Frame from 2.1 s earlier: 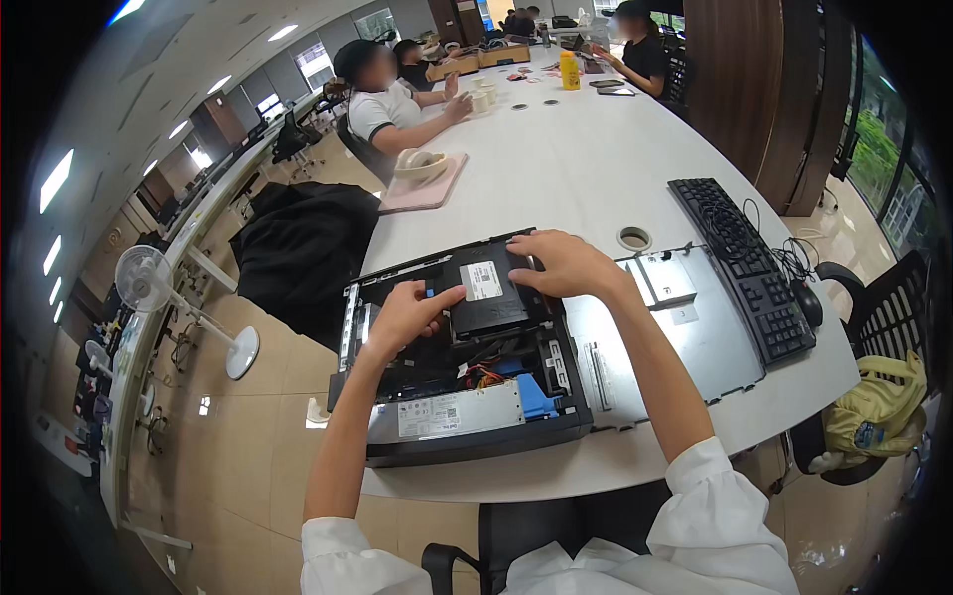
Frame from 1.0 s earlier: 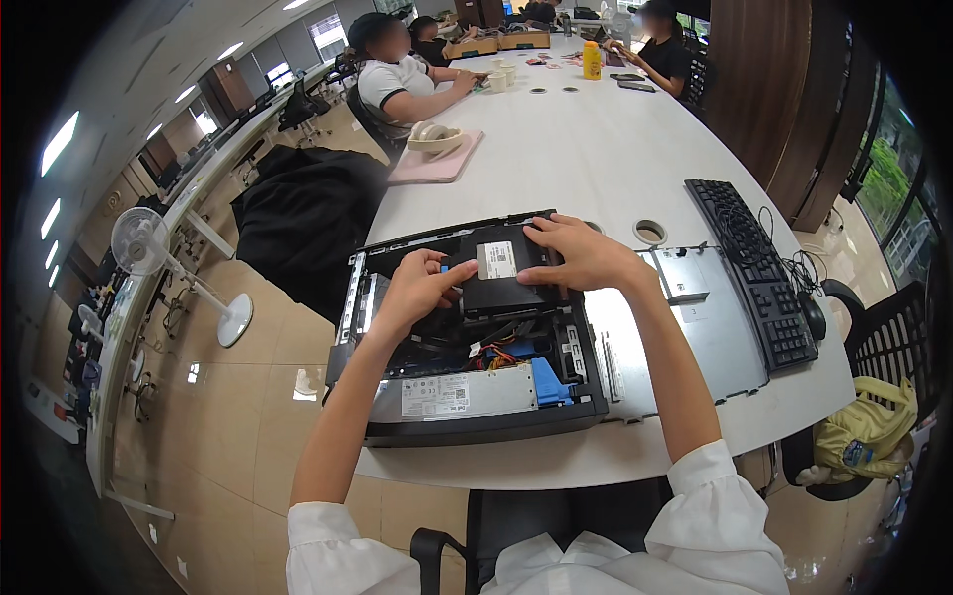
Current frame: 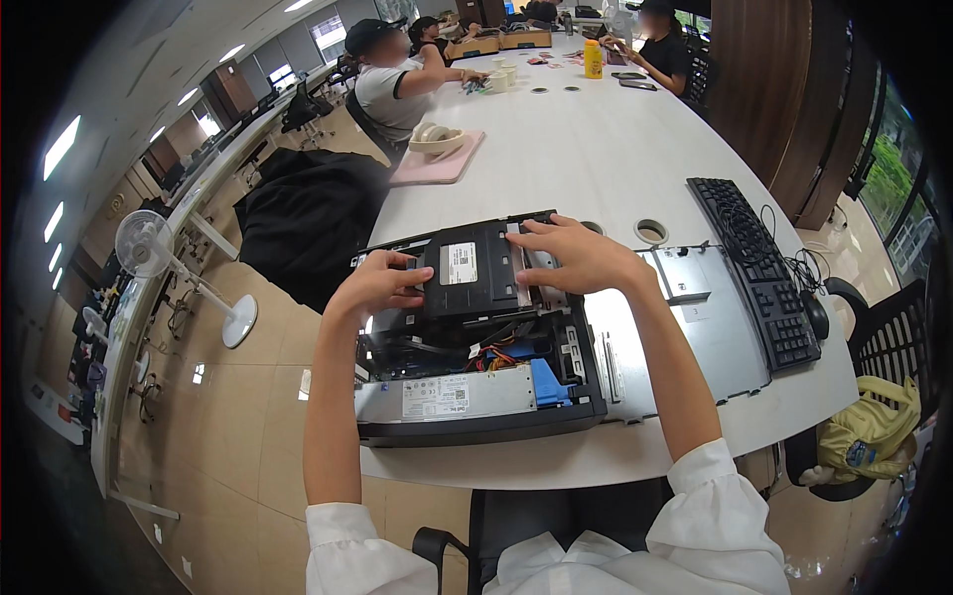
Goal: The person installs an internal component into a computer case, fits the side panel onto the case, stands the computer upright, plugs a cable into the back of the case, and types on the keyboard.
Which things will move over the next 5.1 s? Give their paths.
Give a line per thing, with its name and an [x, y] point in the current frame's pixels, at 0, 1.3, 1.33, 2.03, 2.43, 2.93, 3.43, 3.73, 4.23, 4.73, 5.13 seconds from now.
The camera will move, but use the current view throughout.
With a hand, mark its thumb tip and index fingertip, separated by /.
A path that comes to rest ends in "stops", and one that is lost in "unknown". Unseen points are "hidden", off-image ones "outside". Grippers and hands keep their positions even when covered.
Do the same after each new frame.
black optical drive with white label: [472, 271] [477, 275] [480, 274] [478, 271] [471, 258] [479, 216] [466, 228] [464, 228] [468, 223] [461, 220] [450, 213]
left hand: [431, 271]/[420, 268] [440, 276]/[435, 259] [443, 276]/[436, 259] [451, 286]/[431, 256] [434, 273]/[422, 237] [480, 262]/[422, 206] [496, 276]/[415, 205] [487, 274]/[411, 195] [484, 277]/[423, 186] [480, 275]/[420, 178] [483, 269]/[404, 176]
right hand: [518, 282]/[515, 238] [510, 251]/[510, 236] [516, 250]/[516, 236] [509, 297]/[504, 248] [508, 266]/[504, 219] [518, 213]/[533, 162] [491, 235]/[489, 178] [485, 237]/[487, 184] [494, 233]/[482, 183] [492, 235]/[479, 173] [499, 236]/[479, 171]

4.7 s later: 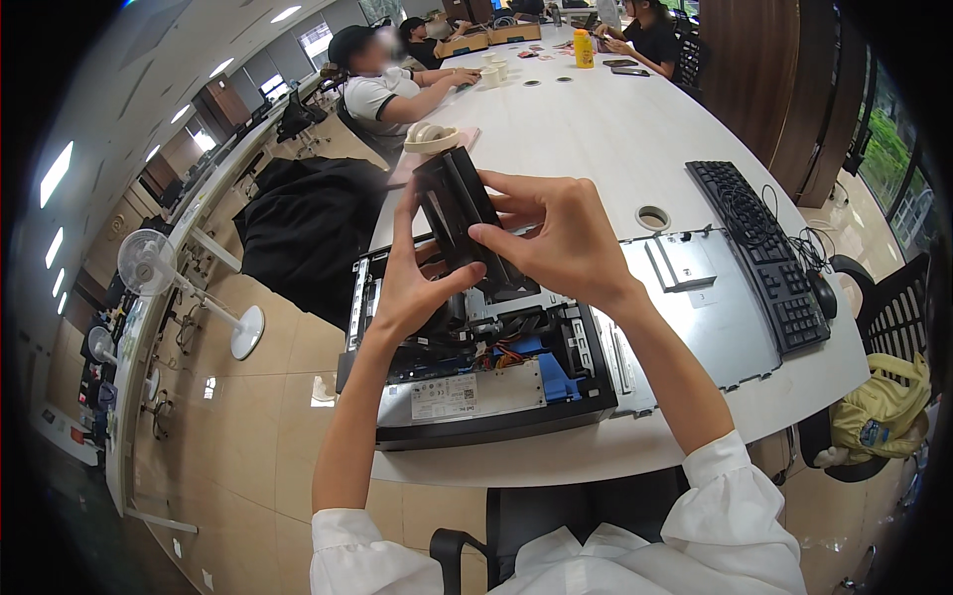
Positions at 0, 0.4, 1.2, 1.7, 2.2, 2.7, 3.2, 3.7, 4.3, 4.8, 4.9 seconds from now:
black optical drive with white label: [459, 219] [447, 213] [468, 213] [465, 205] [454, 200] [433, 237] [454, 227] [470, 255] [483, 268] stops
left hand: [482, 273]/[415, 179] [484, 267]/[399, 178] [485, 255]/[421, 200] [445, 231]/[448, 227] [443, 231]/[439, 220] [422, 245]/[425, 245] [447, 257]/[439, 244] [435, 258]/[431, 251] [452, 272]/[445, 260] stops
right hand: [491, 232]/[473, 170] [497, 232]/[473, 168] [494, 235]/[497, 162] [506, 201]/[521, 166] [493, 225]/[514, 156] [529, 198]/[517, 172] [523, 221]/[514, 194] [519, 238]/[524, 200] [548, 198]/[544, 183] stops

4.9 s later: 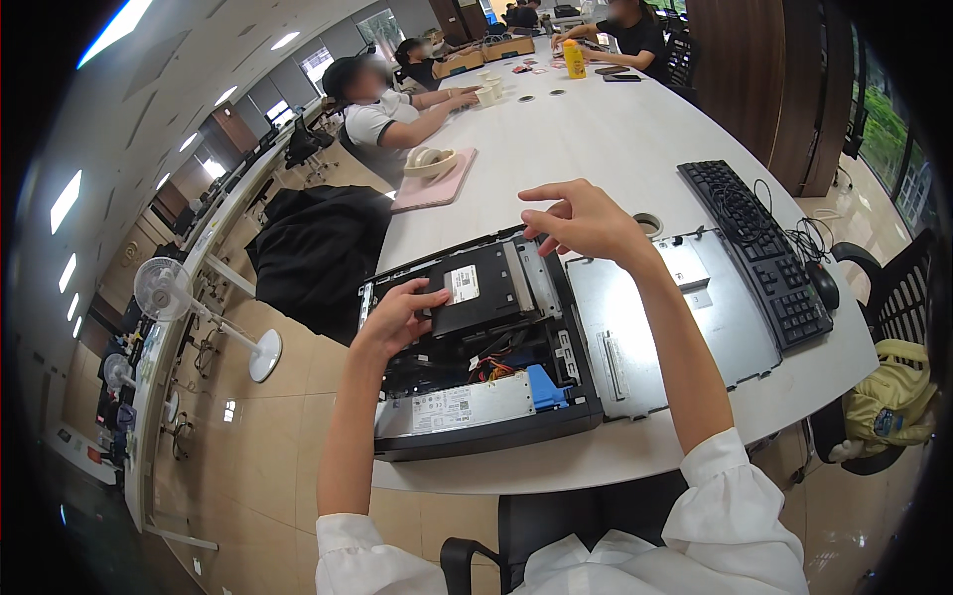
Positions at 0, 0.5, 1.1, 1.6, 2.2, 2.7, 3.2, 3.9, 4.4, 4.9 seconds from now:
black optical drive with white label: [476, 287] [482, 283] [492, 281] [498, 284] [502, 284] stops
left hand: [446, 292]/[441, 283] [451, 288]/[449, 277] [467, 282]/[462, 276] [481, 287]/[452, 279] [488, 285]/[459, 283] [490, 283]/[470, 289] [488, 282]/[468, 258] [461, 272]/[446, 250] unknown
right hand: [528, 219]/[526, 201] [531, 217]/[526, 201] [531, 221]/[526, 206] [528, 279]/[523, 244] [529, 288]/[530, 215] [541, 283]/[544, 211] [538, 287]/[536, 215] [544, 264]/[550, 222] [542, 247]/[551, 224] [774, 233]/[768, 223]

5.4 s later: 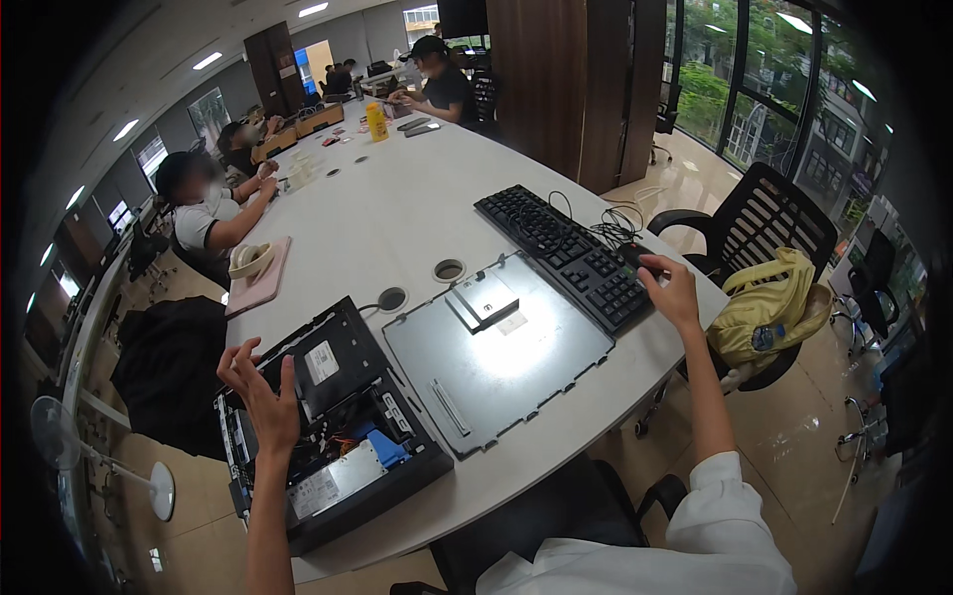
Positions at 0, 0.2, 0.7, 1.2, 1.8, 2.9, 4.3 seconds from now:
black and silver case side panel: [496, 351] [496, 351] [496, 351] [494, 350] [502, 368] [525, 397] [561, 297]
left hand: [284, 361]/[256, 340] [291, 360]/[265, 339] [300, 365]/[279, 343] [308, 367]/[288, 346] [311, 370]/[294, 351] [316, 376]/[301, 356] [321, 373]/[308, 358]
right hand: [642, 273]/[644, 259] [600, 287]/[605, 264] [503, 363]/[496, 334] [545, 410]/[542, 401] [569, 430]/[568, 420] [560, 480]/[526, 461] [650, 281]/[664, 268]

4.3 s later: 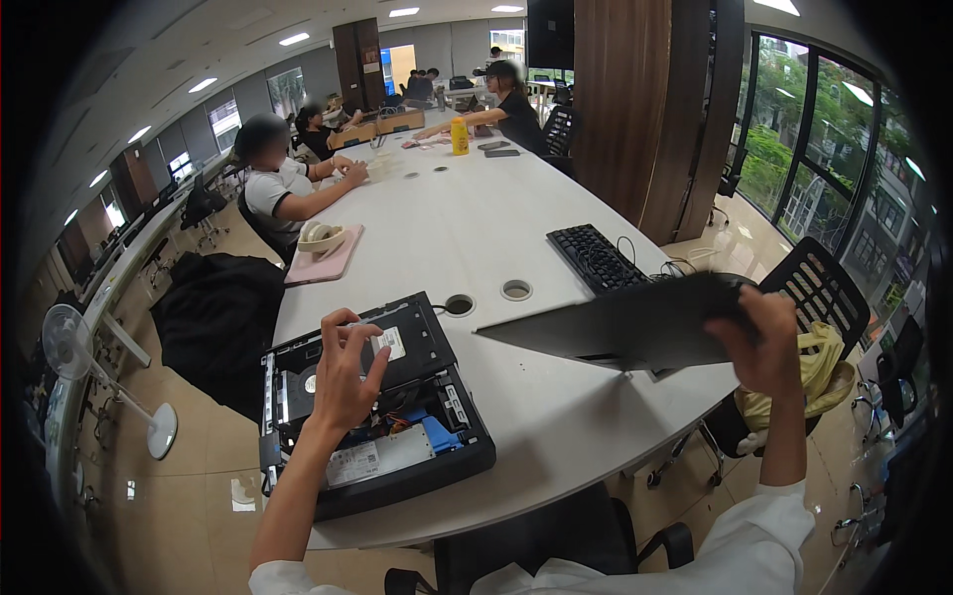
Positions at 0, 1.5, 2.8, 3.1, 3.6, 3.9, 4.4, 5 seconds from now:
black and silver case side panel: [633, 324] [525, 172] [321, 355] [329, 360] [337, 359] [346, 360] [323, 356] [316, 358]
left hand: [385, 353]/[376, 336] [384, 333]/[393, 266] [228, 368]/[236, 356] [233, 367]/[244, 354] [233, 370]/[246, 355] [242, 369]/[256, 356] [211, 395]/[217, 370] [208, 400]/[216, 374]
right hand: [706, 324]/[719, 314] [696, 183]/[671, 171] [417, 267]/[412, 226] [426, 282]/[425, 239] [427, 288]/[423, 247] [426, 293]/[423, 254] [443, 307]/[443, 236] [451, 309]/[455, 239]

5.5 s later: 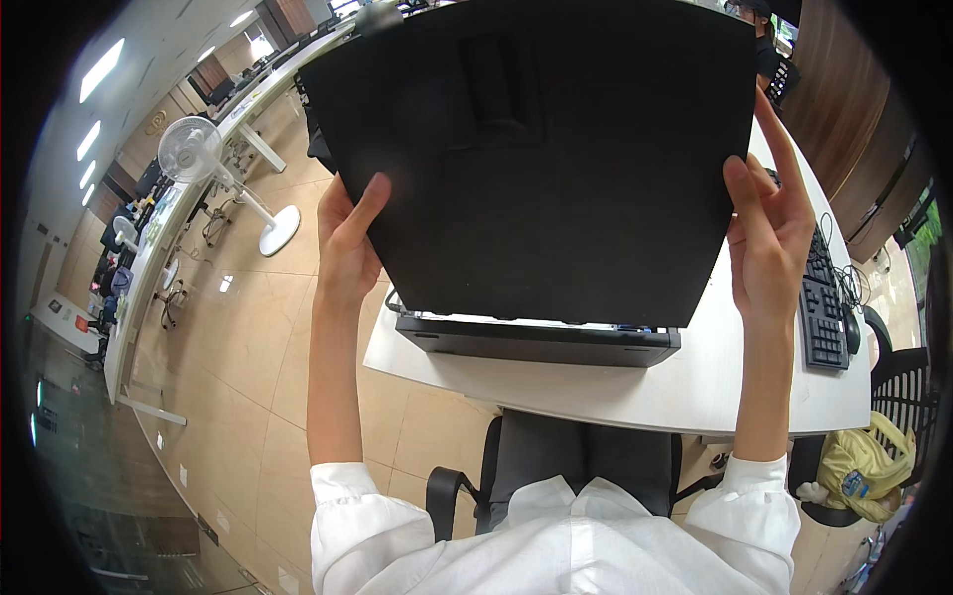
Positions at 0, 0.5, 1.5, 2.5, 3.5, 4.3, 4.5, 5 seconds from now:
black and silver case side panel: [543, 164] [547, 165] [559, 177] [536, 181] [535, 186] [548, 193] [541, 191] [538, 204]
left hand: [375, 178]/[389, 160] [383, 178]/[391, 156] [339, 201]/[359, 171] [368, 194]/[372, 170] [407, 180]/[409, 161] [527, 304]/[441, 221] [580, 357]/[535, 275] [582, 359]/[529, 268]
right hand: [723, 172]/[742, 109] [709, 171]/[724, 116] [729, 198]/[746, 146] [699, 181]/[709, 133] [673, 145]/[685, 105] [467, 53]/[501, 56] [470, 62]/[500, 61] [490, 77]/[514, 76]

